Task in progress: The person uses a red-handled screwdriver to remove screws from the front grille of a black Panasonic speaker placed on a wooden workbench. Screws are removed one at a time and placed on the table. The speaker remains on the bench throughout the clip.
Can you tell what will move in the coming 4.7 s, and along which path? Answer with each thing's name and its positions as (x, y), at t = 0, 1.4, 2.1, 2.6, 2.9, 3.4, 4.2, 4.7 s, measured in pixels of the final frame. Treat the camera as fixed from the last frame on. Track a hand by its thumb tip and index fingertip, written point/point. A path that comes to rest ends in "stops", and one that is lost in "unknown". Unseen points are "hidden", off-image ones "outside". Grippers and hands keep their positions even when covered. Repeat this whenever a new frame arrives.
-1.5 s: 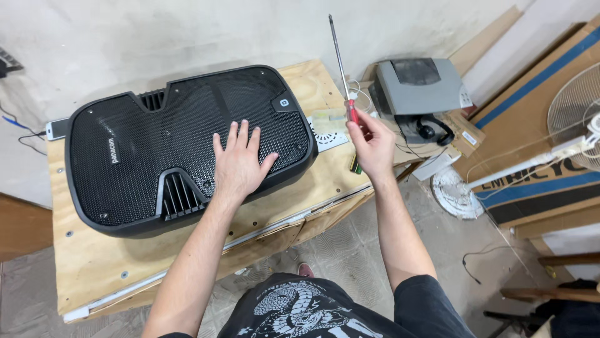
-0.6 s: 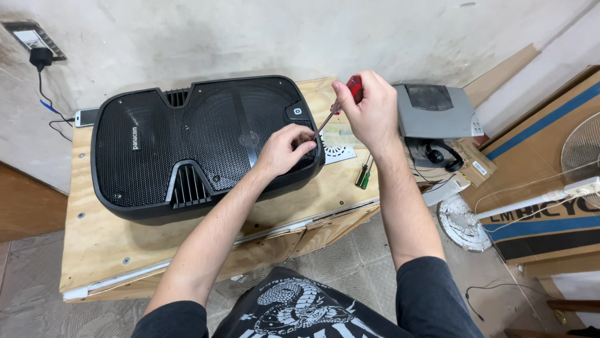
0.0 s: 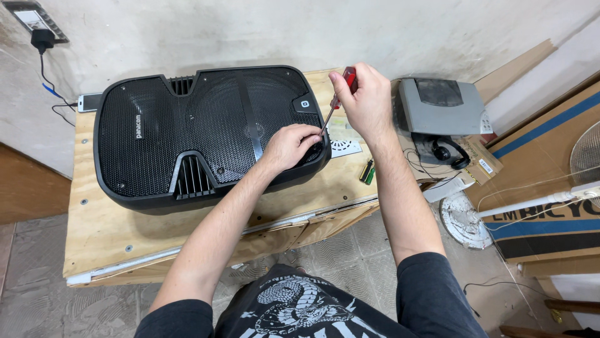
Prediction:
right hand: (332, 73)/(349, 87) (331, 71)/(336, 73) (330, 73)/(330, 87) (336, 66)/(332, 70) (355, 60)/(327, 76) (358, 68)/(326, 73) (359, 68)/(320, 77) (359, 71)/(330, 67)

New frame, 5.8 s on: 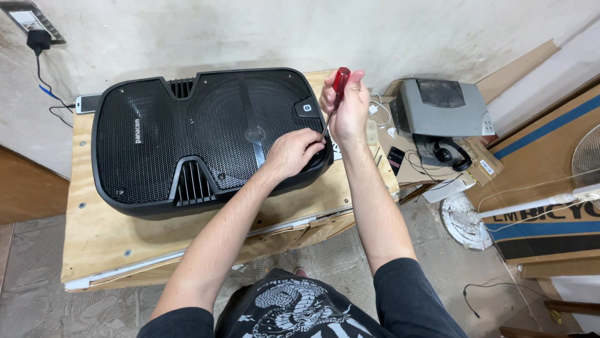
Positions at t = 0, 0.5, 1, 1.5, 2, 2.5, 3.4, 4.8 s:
right hand: (366, 72)/(330, 77) (361, 75)/(324, 82) (355, 78)/(331, 73) (340, 81)/(334, 78) (336, 84)/(337, 78) (350, 79)/(340, 74) (359, 77)/(331, 78) (348, 78)/(329, 76)

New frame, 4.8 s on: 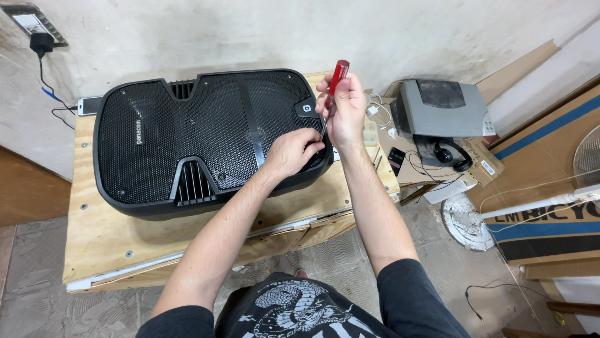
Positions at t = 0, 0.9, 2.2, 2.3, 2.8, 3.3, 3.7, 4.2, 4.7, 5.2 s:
red-handled screwdriver: (329, 100) (331, 103) (341, 106) (342, 107) (341, 108) (336, 104) (332, 101) (346, 94) (308, 123) (300, 133)
small metal screw: hidden hidden (319, 150) (319, 151) (319, 150) (318, 143) (316, 138) (314, 131) (305, 117) (302, 129)
left hand: (323, 144)/(320, 141) (323, 156)/(319, 149) (320, 155)/(316, 151) (319, 155)/(317, 150) (319, 154)/(319, 148) (320, 154)/(316, 151) (322, 152)/(314, 150) (314, 131)/(314, 129) (305, 120)/(307, 119) (302, 120)/(303, 123)
right hand: (349, 78)/(330, 76) (356, 82)/(330, 71) (362, 84)/(349, 74) (364, 84)/(351, 73) (363, 88)/(347, 76) (349, 89)/(334, 80) (327, 88)/(327, 77) (339, 83)/(333, 79) (311, 117)/(311, 111) (306, 128)/(302, 120)

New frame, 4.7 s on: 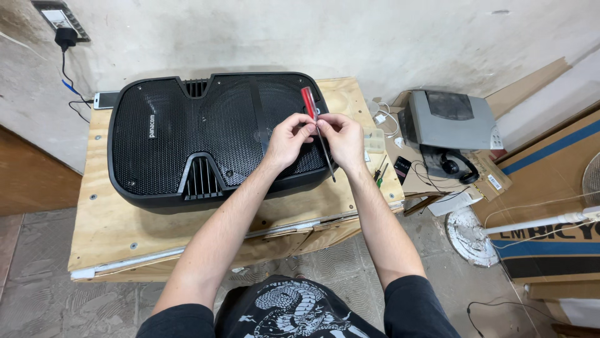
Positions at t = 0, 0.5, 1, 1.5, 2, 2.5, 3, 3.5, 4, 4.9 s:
red-handled screwdriver: (317, 127) (308, 137) (304, 145) (303, 148) (301, 148) (302, 148) (301, 148) (301, 148) (303, 143) (238, 114)
small metal screw: (314, 121) (311, 132) (340, 136) (356, 154) (349, 169) (346, 170) hidden hidden hidden hidden
left hand: (314, 124)/(316, 123) (311, 124)/(311, 126) (319, 137)/(316, 139) (317, 138)/(312, 142) (314, 139)/(309, 144) (314, 139)/(309, 145) (313, 139)/(309, 143) (315, 139)/(311, 142) (313, 133)/(312, 136) (235, 137)/(236, 131)
right hand: (320, 121)/(320, 116) (314, 131)/(311, 124) (342, 137)/(337, 132) (359, 154)/(353, 150) (351, 171)/(348, 169) (350, 173)/(346, 173) (350, 173)/(347, 173) (354, 172)/(349, 169) (347, 130)/(341, 126) (238, 89)/(232, 72)

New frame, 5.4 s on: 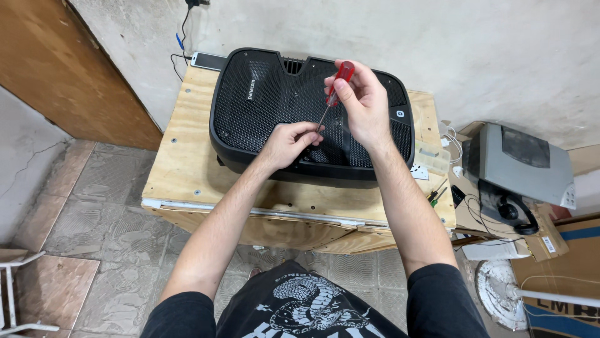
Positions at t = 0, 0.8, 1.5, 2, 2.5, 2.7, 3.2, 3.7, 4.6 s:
left hand: (316, 135)/(324, 128) (314, 135)/(321, 135) (314, 140)/(317, 138) (315, 139)/(317, 136) (314, 138)/(317, 136) stops
right hand: (337, 80)/(336, 64) (325, 85)/(333, 80) (321, 74)/(329, 84) (349, 65)/(323, 68) (348, 70)/(319, 72) (336, 77)/(330, 71) (338, 75)/(320, 69) (340, 74)/(322, 69) (334, 73)/(332, 67)

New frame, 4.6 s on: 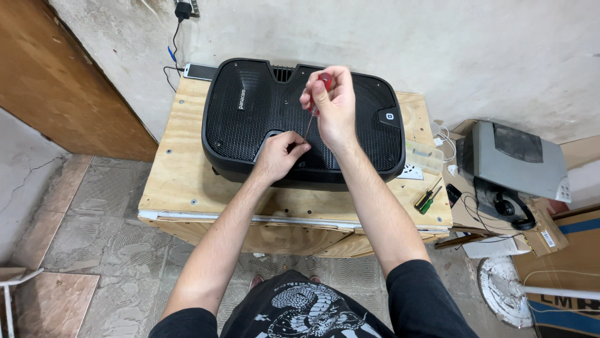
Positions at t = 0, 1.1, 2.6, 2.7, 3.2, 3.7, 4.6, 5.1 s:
right hand: (321, 79)/(319, 73) (328, 73)/(309, 70) (332, 79)/(305, 76) (312, 89)/(309, 82) (323, 81)/(311, 82) (316, 85)/(307, 82) (327, 83)/(303, 87) (326, 85)/(299, 88)

